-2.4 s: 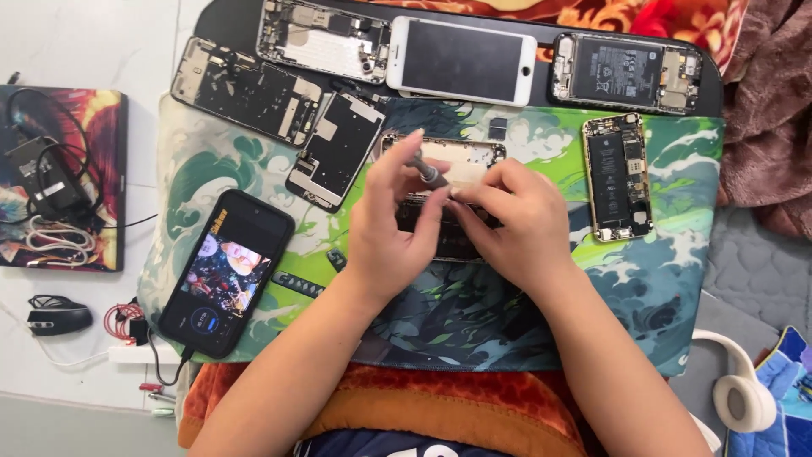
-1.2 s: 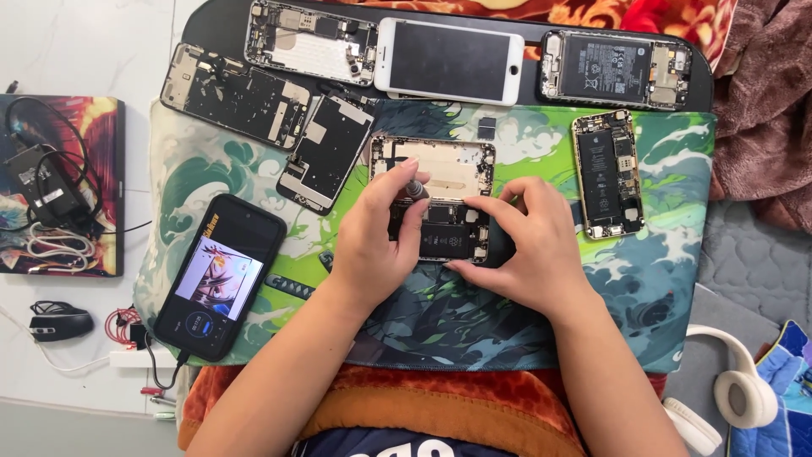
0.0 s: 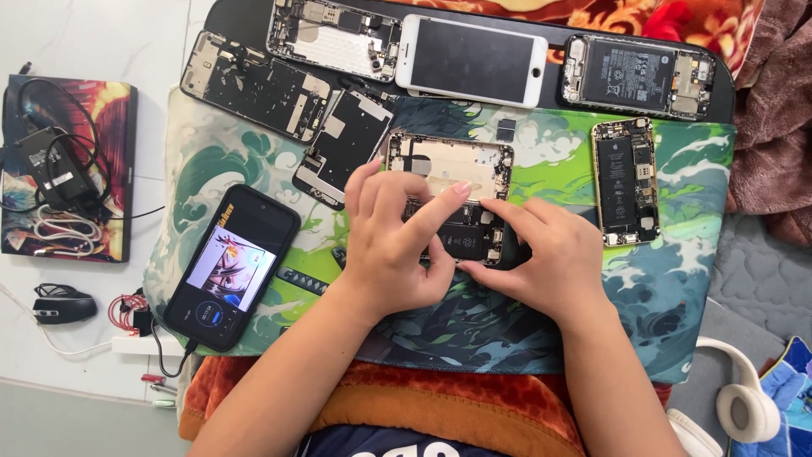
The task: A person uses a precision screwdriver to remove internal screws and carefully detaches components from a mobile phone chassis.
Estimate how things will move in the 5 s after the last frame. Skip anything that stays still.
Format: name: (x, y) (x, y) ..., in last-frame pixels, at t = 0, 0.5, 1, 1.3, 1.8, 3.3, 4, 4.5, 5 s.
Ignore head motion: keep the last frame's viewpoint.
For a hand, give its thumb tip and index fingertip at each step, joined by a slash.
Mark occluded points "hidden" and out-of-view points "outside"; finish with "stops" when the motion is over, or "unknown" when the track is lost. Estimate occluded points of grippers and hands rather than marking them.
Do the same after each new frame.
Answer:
gray precision screwdriver: hidden hidden (449, 200) (426, 192) (421, 187) (429, 188) (458, 192) (467, 201) hidden
left hand: (428, 236)/(470, 179) (434, 230)/(469, 179) (442, 208)/(466, 172) (434, 200)/(422, 157) (433, 200)/(401, 155) (436, 201)/(416, 155) (464, 201)/(461, 159) (468, 204)/(479, 174) (457, 243)/(510, 197)
right hand: (471, 260)/(482, 203) (471, 262)/(481, 201) (472, 262)/(482, 202) (472, 240)/(482, 202) (472, 201)/(471, 199) (481, 232)/(487, 202) (470, 263)/(488, 205) (473, 263)/(487, 205) (471, 256)/(494, 208)

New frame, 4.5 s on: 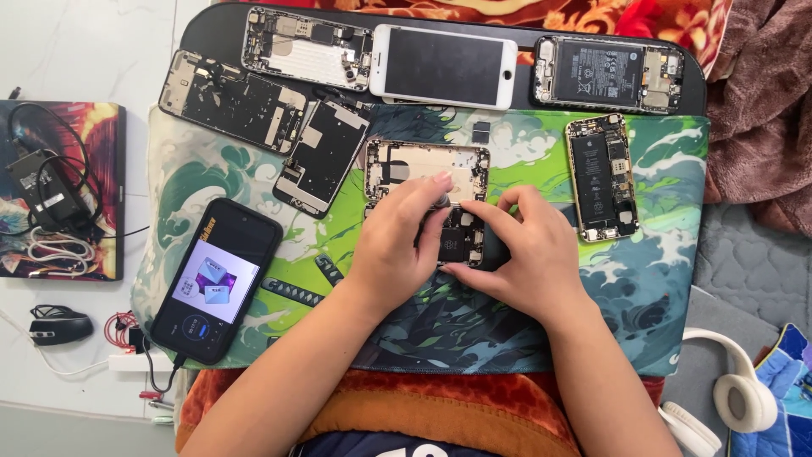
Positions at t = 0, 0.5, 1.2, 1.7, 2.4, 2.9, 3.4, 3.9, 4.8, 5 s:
gray precision screwdriver: (440, 202) hidden hidden (418, 187) (394, 187) (458, 221) (452, 212) (466, 222) stops
left hand: (443, 205)/(449, 175) (435, 243)/(478, 196) (437, 228)/(470, 189) (425, 199)/(398, 153) (406, 195)/(367, 157) (462, 227)/(462, 192) (456, 219)/(457, 186) (469, 228)/(479, 199) stops
right hand: (455, 262)/(466, 205) (454, 256)/(472, 207) (453, 261)/(467, 205) (458, 230)/(468, 202) (452, 191)/(454, 187) (457, 263)/(465, 206) (458, 261)/(468, 206) (459, 260)/(470, 207) stops

